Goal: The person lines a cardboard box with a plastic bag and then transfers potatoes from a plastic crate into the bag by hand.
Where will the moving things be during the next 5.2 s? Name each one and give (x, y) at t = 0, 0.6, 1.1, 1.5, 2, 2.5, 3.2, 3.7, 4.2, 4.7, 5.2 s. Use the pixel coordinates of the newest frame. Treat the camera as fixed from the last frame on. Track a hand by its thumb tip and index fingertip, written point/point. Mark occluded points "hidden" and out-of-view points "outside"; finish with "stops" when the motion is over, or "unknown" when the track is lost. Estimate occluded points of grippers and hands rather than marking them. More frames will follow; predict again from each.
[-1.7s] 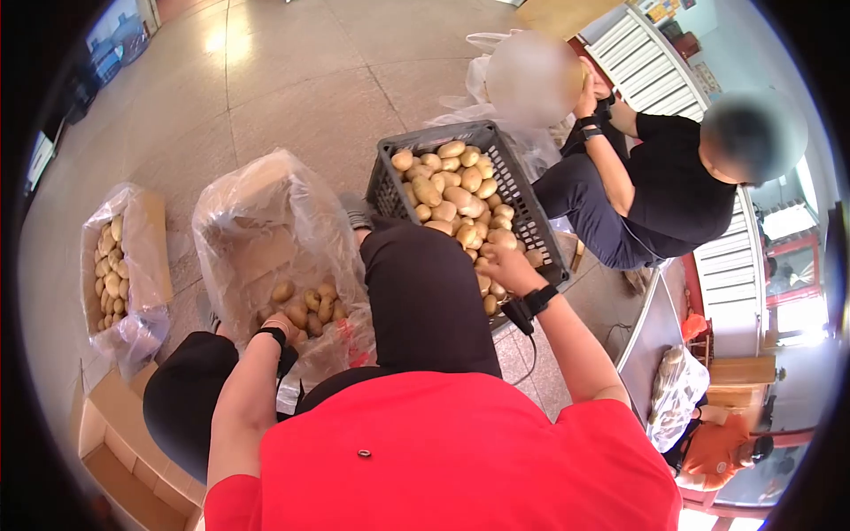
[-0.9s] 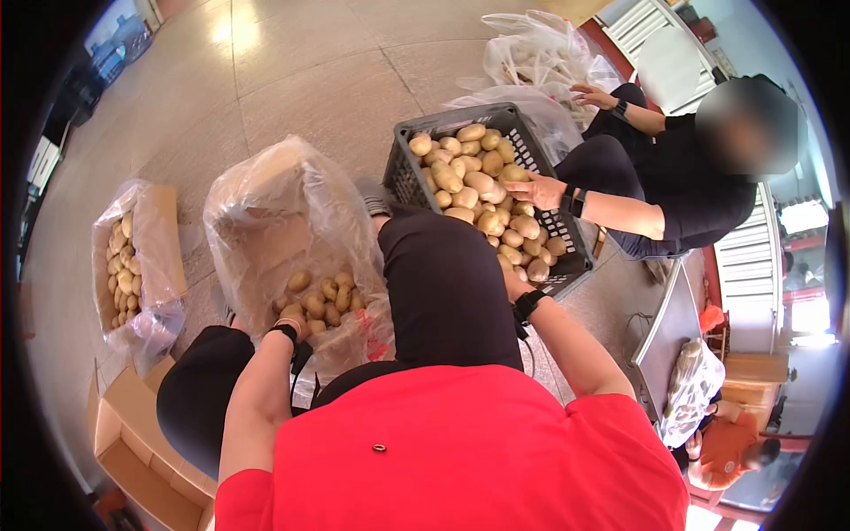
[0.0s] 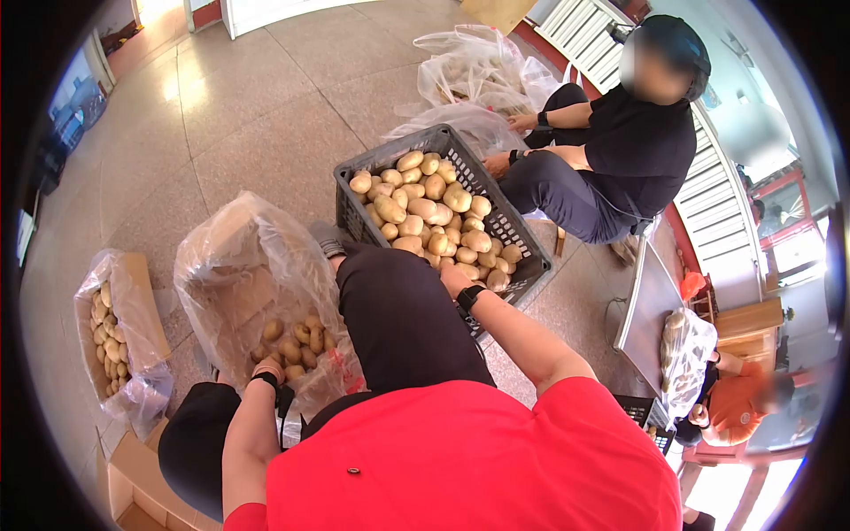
yellow-brown potato: hidden (457, 295) (370, 258) (276, 289) (288, 349) hidden hidden hidden hidden hidden hidden
left hand: (281, 375)/(277, 363) (279, 362)/(275, 356) (364, 282)/(342, 211) (289, 290)/(279, 277) (303, 358)/(285, 348) (300, 367)/(286, 354) (315, 350)/(307, 342) (323, 344)/(316, 334) (328, 325)/(325, 314) (309, 343)/(299, 331) (351, 362)/(354, 347)
right hand: (425, 284)/(442, 275) (446, 282)/(451, 291) (371, 238)/(367, 228) (417, 238)/(420, 212) (444, 308)/(450, 303) (439, 330)/(445, 320) (439, 330)/(443, 320) (439, 333)/(440, 319) (441, 332)/(439, 319) (443, 328)/(446, 318) (446, 324)/(445, 315)

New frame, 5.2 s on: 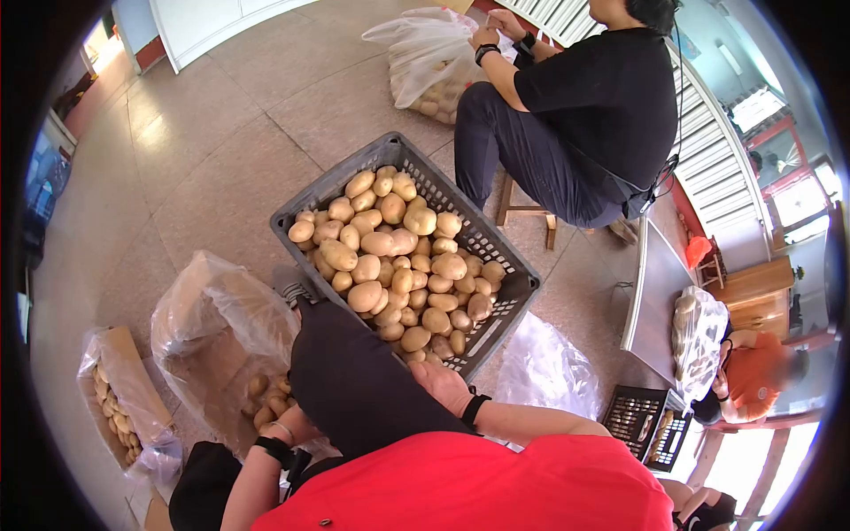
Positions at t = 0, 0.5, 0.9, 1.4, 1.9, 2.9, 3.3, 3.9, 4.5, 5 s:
left hand: (331, 423)/(332, 406) (325, 416)/(322, 408) (312, 412)/(312, 409) (321, 411)/(319, 402) (317, 387)/(320, 365) (310, 341)/(316, 330) (291, 348)/(292, 333) (313, 362)/(316, 346) (311, 361)/(286, 350) (324, 368)/(315, 354)

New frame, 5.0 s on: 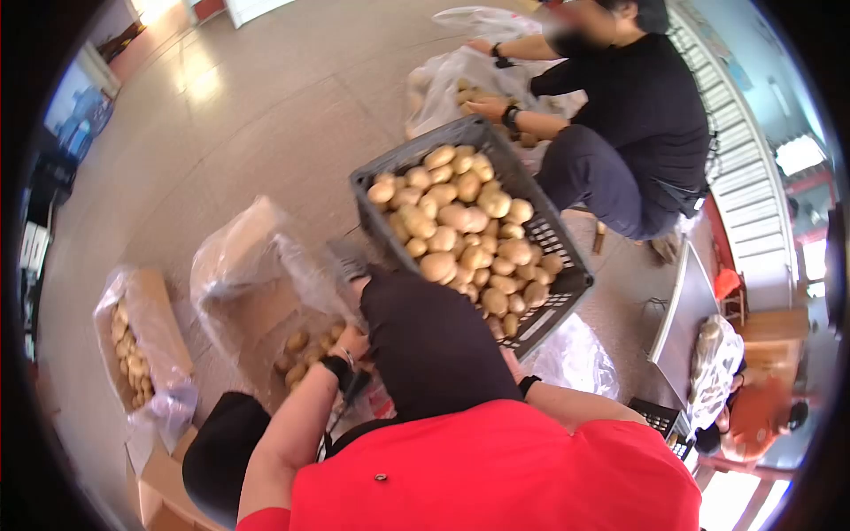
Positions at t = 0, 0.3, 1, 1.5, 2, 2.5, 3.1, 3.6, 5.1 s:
left hand: (373, 333)/(364, 318) (315, 326)/(301, 311) (327, 288)/(325, 289) (298, 292)/(294, 282) (361, 337)/(380, 312) (429, 384)/(455, 371) (375, 320)/(349, 310) (294, 307)/(292, 303) (279, 307)/(270, 297)
right hand: (477, 362)/(476, 350) (477, 365)/(480, 360) (479, 364)/(481, 351) (477, 355)/(477, 337) (421, 262)/(423, 255) (355, 286)/(353, 267) (340, 247)/(338, 227) (269, 295)/(267, 276) (262, 274)/(269, 256)

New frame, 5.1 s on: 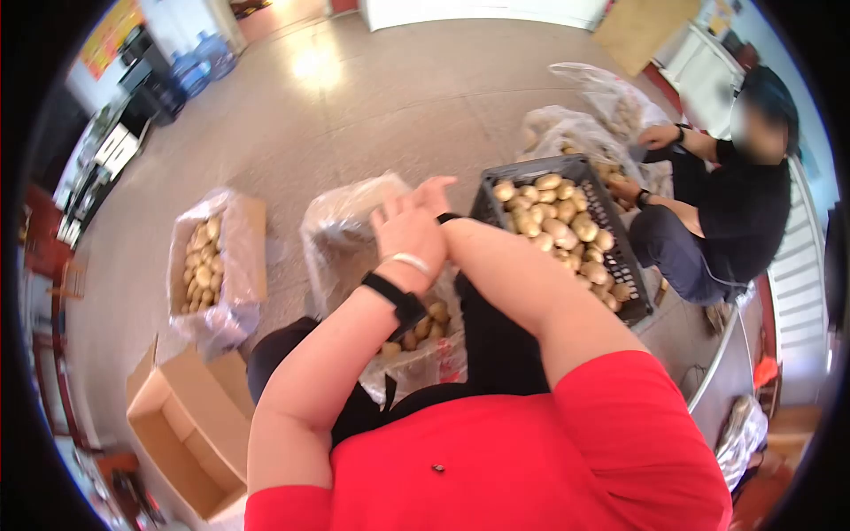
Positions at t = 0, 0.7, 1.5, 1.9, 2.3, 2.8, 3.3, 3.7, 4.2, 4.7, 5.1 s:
left hand: (430, 226)/(421, 220) (444, 223)/(449, 218) (429, 232)/(421, 220) (436, 233)/(420, 227) (432, 231)/(419, 225) (438, 240)/(429, 220) (429, 251)/(427, 221) (422, 256)/(424, 240) (415, 242)/(410, 235) (434, 236)/(446, 223) (432, 244)/(441, 230)
right hand: (399, 216)/(407, 206) (407, 203)/(411, 190) (399, 226)/(397, 199) (393, 241)/(386, 221) (392, 232)/(386, 216) (405, 225)/(397, 208) (407, 232)/(399, 206) (378, 252)/(372, 225) (371, 250)/(361, 239) (402, 225)/(396, 217) (409, 221)/(410, 220)

